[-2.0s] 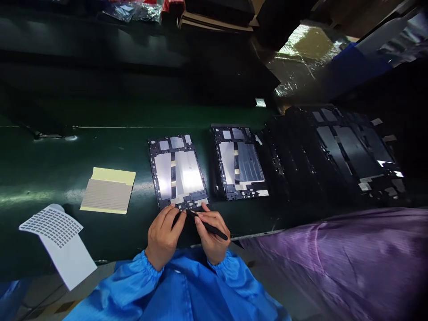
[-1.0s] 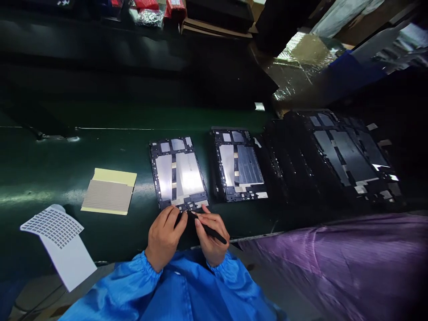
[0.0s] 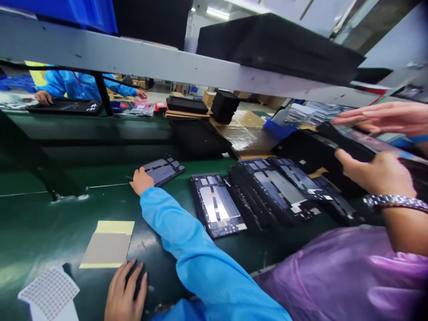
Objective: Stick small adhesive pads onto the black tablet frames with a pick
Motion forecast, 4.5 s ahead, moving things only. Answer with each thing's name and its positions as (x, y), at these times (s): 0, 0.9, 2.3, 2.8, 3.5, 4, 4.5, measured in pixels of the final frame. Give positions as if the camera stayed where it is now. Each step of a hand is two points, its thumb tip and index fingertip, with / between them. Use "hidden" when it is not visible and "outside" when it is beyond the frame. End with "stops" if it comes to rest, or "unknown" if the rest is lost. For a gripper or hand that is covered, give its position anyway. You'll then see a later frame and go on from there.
black tablet frame: (159, 171) (136, 167) stops
black tablet frame: (217, 204) (217, 204) (162, 235) (162, 235) (166, 229) (165, 225) (166, 225)
black pick: hidden hidden (133, 218) (134, 217) (183, 247) (178, 250) (178, 250)
left hand: (141, 278)/(143, 265) (205, 225)/(199, 214) (97, 271)/(98, 255) (122, 255)/(121, 243) (155, 275)/(159, 265) (159, 271)/(156, 262) (159, 272)/(156, 262)

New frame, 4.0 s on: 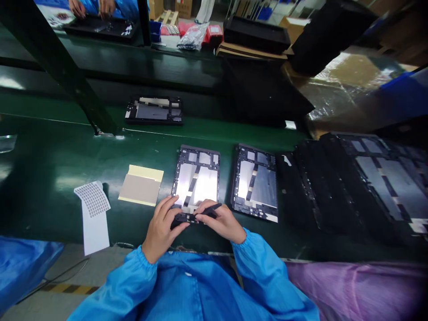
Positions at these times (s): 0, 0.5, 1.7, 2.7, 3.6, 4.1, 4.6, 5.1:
black pick: (208, 210) (208, 211) (162, 176) (217, 210) (227, 206) (209, 212) (182, 217) (186, 215)
white sheet of small adhesive pads: (94, 215) (94, 215) (94, 215) (94, 215) (94, 215) (111, 228) (138, 247) (142, 248)
left hand: (184, 220)/(182, 213) (184, 221)/(182, 213) (149, 204)/(153, 193) (192, 221)/(190, 211) (164, 220)/(162, 205) (100, 200)/(97, 194) (148, 232)/(151, 226) (152, 233)/(155, 226)
right hand: (196, 216)/(197, 215) (196, 217)/(196, 216) (152, 182)/(156, 183) (208, 217)/(207, 216) (217, 213)/(217, 211) (192, 215)/(191, 214) (167, 223)/(166, 222) (171, 222)/(172, 221)

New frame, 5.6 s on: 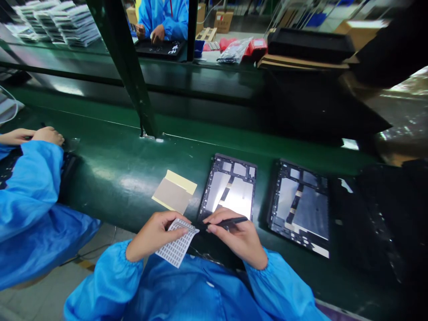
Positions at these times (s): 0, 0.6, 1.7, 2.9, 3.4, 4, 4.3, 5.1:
black pick: (226, 222) (240, 221) (256, 234) (253, 237) (273, 240) (268, 240) stops
white sheet of small adhesive pads: (177, 243) (150, 215) (141, 203) stops
left hand: (188, 231)/(189, 226) (161, 199)/(154, 185) (212, 228)/(212, 226) (210, 226)/(211, 227) (216, 222)/(217, 217) (222, 226)/(229, 223) (222, 226)/(230, 223) (226, 228)/(232, 225)
right hand: (210, 226)/(210, 224) (224, 224)/(224, 222) (237, 231)/(241, 230) (237, 232)/(237, 232) (255, 233)/(256, 234) (252, 230)/(250, 231) stops

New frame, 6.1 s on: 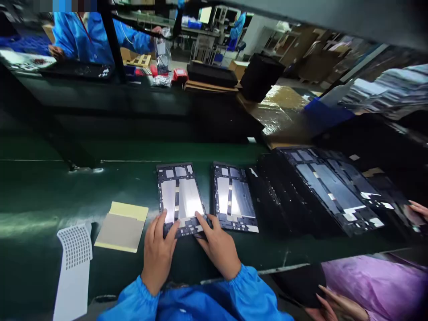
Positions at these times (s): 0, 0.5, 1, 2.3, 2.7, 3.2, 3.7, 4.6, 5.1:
black tablet frame: (181, 199) (147, 134) stops
black tablet frame: (234, 198) (234, 198) (222, 194) (181, 200) (181, 200) (185, 199) (186, 199) (181, 199) (181, 199)
black pick: (204, 232) (224, 222) (242, 214) (144, 206) (192, 214) (203, 219) (202, 220) (165, 222) (160, 223)
yellow sheet of gray adhesive strips: (122, 226) (122, 226) (122, 226) (122, 227) (120, 226) (122, 226) (122, 226) (140, 242) (139, 243)
left hand: (171, 234)/(178, 222) (163, 229)/(162, 214) (208, 223)/(203, 206) (132, 232)/(133, 225) (137, 234)/(138, 228) (178, 237)/(175, 233) (178, 238)/(176, 232) (148, 251)/(151, 240) (147, 252)/(150, 241)
right hand: (202, 235)/(196, 214) (146, 174)/(152, 157) (236, 211)/(235, 212) (134, 214)/(138, 211) (180, 220)/(180, 213) (194, 228)/(194, 223) (194, 230)/(193, 226) (158, 230)/(160, 227) (151, 230)/(154, 229)

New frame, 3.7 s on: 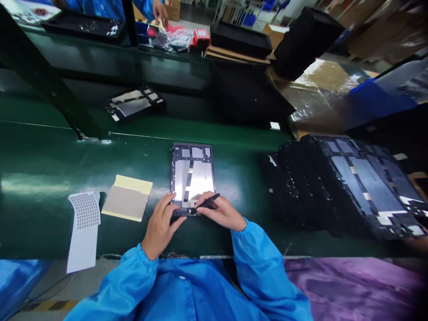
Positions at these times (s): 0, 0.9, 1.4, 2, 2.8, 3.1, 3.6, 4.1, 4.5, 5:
black pick: (207, 202) (169, 199) (165, 199) (205, 199) (218, 203) (218, 203) stops
yellow sheet of gray adhesive strips: (127, 198) (144, 215) (143, 215) (132, 206) stops
left hand: (181, 215)/(180, 210) (151, 223)/(154, 214) (151, 224)/(153, 215) (151, 217)/(150, 208) (187, 215)/(186, 204) (187, 215)/(186, 205) (186, 215)/(185, 205) (187, 215)/(186, 205) (186, 215)/(186, 206) (187, 219)/(186, 208)
right hand: (198, 209)/(198, 206) (162, 206)/(164, 203) (156, 205)/(158, 205) (194, 205)/(196, 201) (210, 209)/(208, 206) (210, 210)/(209, 207) (209, 212)/(210, 210) (210, 213)/(213, 211) stops

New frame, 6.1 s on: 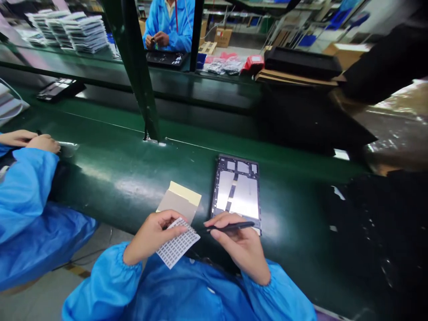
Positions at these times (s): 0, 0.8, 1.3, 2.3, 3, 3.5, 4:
black pick: (231, 227) (290, 250) (272, 247) (269, 247) stops
white sheet of small adhesive pads: (178, 243) (160, 206) (161, 214) stops
left hand: (187, 229)/(186, 225) (188, 217)/(187, 203) (226, 228)/(233, 226) (226, 229)/(234, 226) stops
right hand: (214, 230)/(217, 227) (272, 239)/(279, 242) (253, 235)/(257, 238) (250, 234)/(254, 237) stops

